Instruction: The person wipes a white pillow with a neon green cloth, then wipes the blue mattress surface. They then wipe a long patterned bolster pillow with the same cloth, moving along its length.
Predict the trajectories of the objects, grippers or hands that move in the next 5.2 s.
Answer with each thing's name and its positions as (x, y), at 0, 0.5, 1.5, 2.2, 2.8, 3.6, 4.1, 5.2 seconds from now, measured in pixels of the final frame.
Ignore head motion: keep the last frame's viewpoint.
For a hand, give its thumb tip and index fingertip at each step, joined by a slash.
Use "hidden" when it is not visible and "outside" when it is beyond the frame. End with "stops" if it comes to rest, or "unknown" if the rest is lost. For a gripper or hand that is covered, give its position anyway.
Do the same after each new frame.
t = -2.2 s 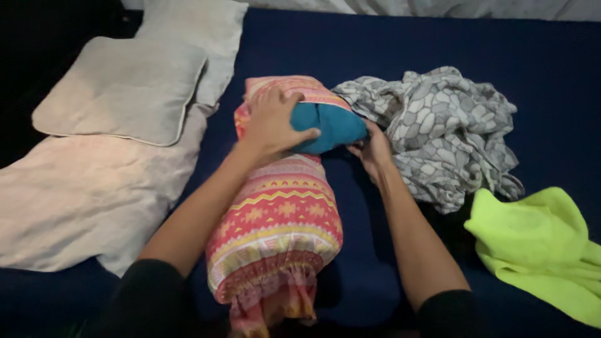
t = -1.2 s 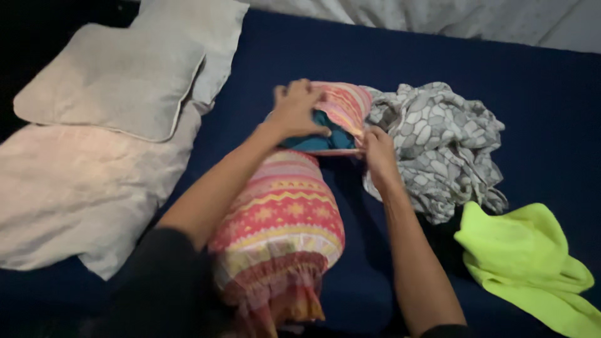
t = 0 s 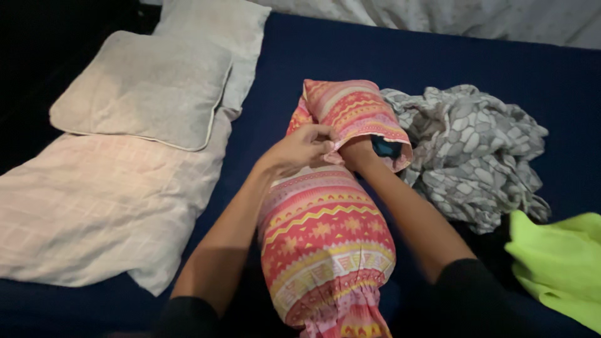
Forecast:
pink patterned bolster pillow: (324, 192) (337, 188) (341, 178) (384, 151) (369, 153) (375, 137) (351, 132) (351, 135)
teal fabric stuffing: (383, 146) (381, 109) stops
grey pebble-patterned cloth: (471, 152) (471, 152) (471, 152) (471, 152) (528, 132) (532, 124) stops
neon green cloth: (559, 268) (559, 268) (559, 268) (559, 268) (559, 268) outside (446, 161) (409, 136)
left hand: (332, 147)/(336, 147) (336, 127)/(336, 116) (317, 125)/(288, 137) (368, 155)/(360, 144) (399, 184)/(396, 149) (420, 197)/(412, 142) (362, 179)/(353, 134) (348, 198)/(372, 148)
right hand: (328, 155)/(325, 127) (364, 164)/(365, 150) (410, 193)/(396, 216) (569, 179)/outside (530, 175)/(569, 140) outside (448, 151)/(459, 133) (407, 143)/(411, 132)

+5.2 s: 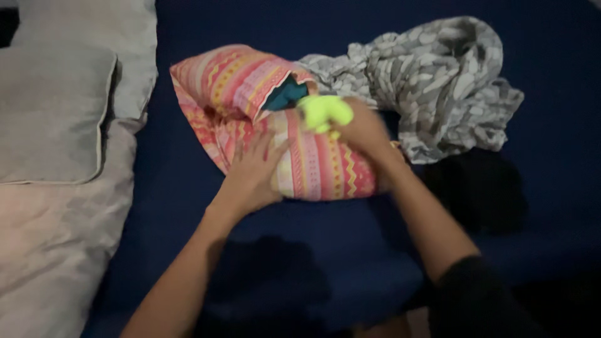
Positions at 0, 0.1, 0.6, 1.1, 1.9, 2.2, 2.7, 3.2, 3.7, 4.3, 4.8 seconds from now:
pink patterned bolster pillow: (263, 130) (262, 126) (260, 124) (262, 124) (272, 115) (266, 95) (263, 100) (269, 103) (258, 99) (264, 93) (263, 100)
neon green cloth: (327, 115) (355, 106) (333, 106) (319, 115) (373, 87) (332, 94) (326, 88) (346, 75) (367, 55) (318, 97) (377, 62)
left hand: (279, 199)/(289, 139) (283, 188)/(281, 136) (272, 186)/(292, 135) (270, 180)/(288, 131) (276, 160)/(279, 120) (268, 125)/(275, 109) (294, 123)/(294, 95) (296, 121)/(292, 90) (290, 118)/(293, 88) (293, 128)/(282, 83) (290, 118)/(285, 85)
right hand: (329, 122)/(332, 108) (356, 112)/(361, 107) (340, 114)/(343, 108) (331, 124)/(335, 108) (375, 102)/(386, 67) (344, 134)/(341, 92) (314, 131)/(324, 73) (326, 114)/(348, 67) (361, 76)/(391, 46) (325, 135)/(323, 106) (372, 99)/(391, 71)

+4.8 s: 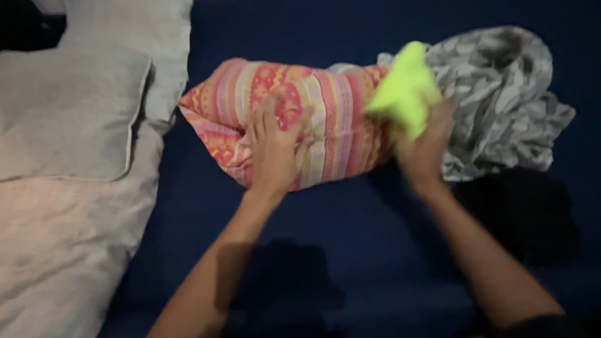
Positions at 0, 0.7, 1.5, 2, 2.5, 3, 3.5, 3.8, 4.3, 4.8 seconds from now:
pink patterned bolster pillow: (286, 120) (291, 111) (296, 109) (295, 103) (290, 122) (287, 117) (281, 111) (294, 107) (285, 122) (286, 127)
neon green cloth: (406, 89) (331, 144) (383, 121) (346, 141) (336, 154) (317, 154) (350, 125) (321, 148) (362, 114) (381, 115)
left hand: (312, 140)/(310, 107) (318, 149)/(313, 105) (306, 180)/(318, 118) (301, 154)/(314, 125) (302, 156)/(304, 135) (281, 143)/(286, 123) (303, 181)/(305, 143) (301, 154)/(304, 127) (278, 146)/(288, 109) (295, 149)/(309, 115)
right hand: (398, 125)/(420, 98) (345, 165)/(333, 141) (375, 138)/(393, 110) (349, 164)/(346, 136) (341, 177)/(326, 142) (322, 184)/(303, 153) (361, 155)/(349, 121) (327, 177)/(311, 139) (362, 148)/(363, 105) (381, 138)/(395, 99)

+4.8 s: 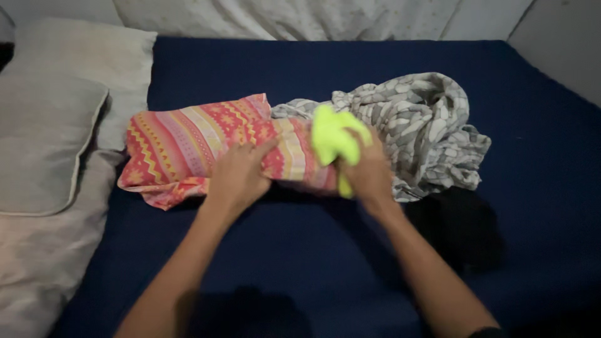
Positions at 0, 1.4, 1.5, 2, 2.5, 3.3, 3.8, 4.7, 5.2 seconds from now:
pink patterned bolster pillow: (254, 150) (255, 162) (247, 157) (252, 150) (247, 148) (252, 187) (292, 178) (330, 169) (340, 180)
neon green cloth: (338, 139) (331, 159) (340, 143) (345, 139) (340, 130) (338, 175) (415, 166) (429, 167) (464, 152)
left hand: (263, 170)/(275, 139) (283, 207)/(291, 179) (277, 178)/(273, 146) (279, 211)/(274, 140) (262, 170)/(262, 147) (239, 181)/(245, 154) (219, 147)/(198, 119) (240, 132)/(233, 118) (199, 131)/(189, 103)
right hand: (340, 159)/(349, 126) (326, 175)/(328, 145) (341, 158)/(348, 130) (345, 147)/(356, 122) (338, 140)/(360, 122) (302, 212)/(296, 160) (373, 163)/(380, 149) (405, 165)/(423, 144) (430, 155)/(452, 141)

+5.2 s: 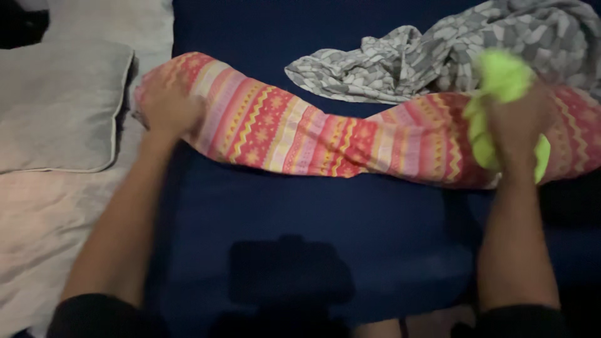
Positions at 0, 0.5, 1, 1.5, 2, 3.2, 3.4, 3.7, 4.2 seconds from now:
pink patterned bolster pillow: (352, 146) (337, 148) (310, 139) (328, 157) (315, 153) (323, 163) stops
neon green cloth: (502, 108) (495, 122) (503, 114) (484, 135) (483, 145) (406, 101) (277, 151) (387, 122) (335, 132)
left hand: (200, 98)/(186, 68) (164, 115)/(161, 111) (101, 80)/(89, 65) (172, 196)/(163, 148) (189, 204)/(193, 153) (228, 143)/(220, 120) (254, 159)/(243, 134) (254, 159)/(245, 136) (259, 166)/(251, 144)
right hand: (459, 113)/(489, 95) (475, 114)/(518, 102) (490, 111)/(522, 95) (453, 140)/(502, 107) (463, 159)/(504, 123) (396, 105)/(402, 88) (277, 155)/(278, 129) (358, 114)/(362, 91) (336, 132)/(332, 121)

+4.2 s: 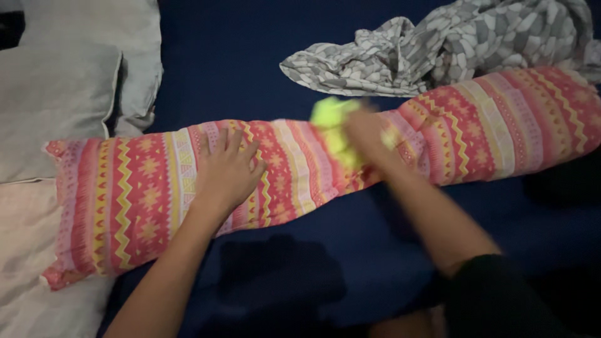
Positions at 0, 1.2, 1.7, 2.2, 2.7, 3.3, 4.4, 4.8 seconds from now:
pink patterned bolster pillow: (329, 160) (316, 155) (315, 152) (316, 152) (303, 158) (307, 152) (302, 149) (296, 149)
neon green cloth: (340, 127) (346, 113) (323, 117) (360, 85) (352, 102) (298, 152) (321, 117) (339, 162)
left hand: (263, 163)/(254, 141) (262, 151)/(261, 142) (248, 140)/(243, 137) (258, 147)/(254, 140) (266, 168)/(263, 158) (247, 151)/(253, 145) (277, 188)/(277, 158) (144, 132)/(123, 123)
right hand: (341, 126)/(337, 115) (342, 135)/(343, 102) (323, 147)/(324, 113) (357, 125)/(356, 94) (353, 120)/(355, 85) (325, 168)/(322, 126) (329, 125)/(331, 89) (332, 155)/(333, 132)

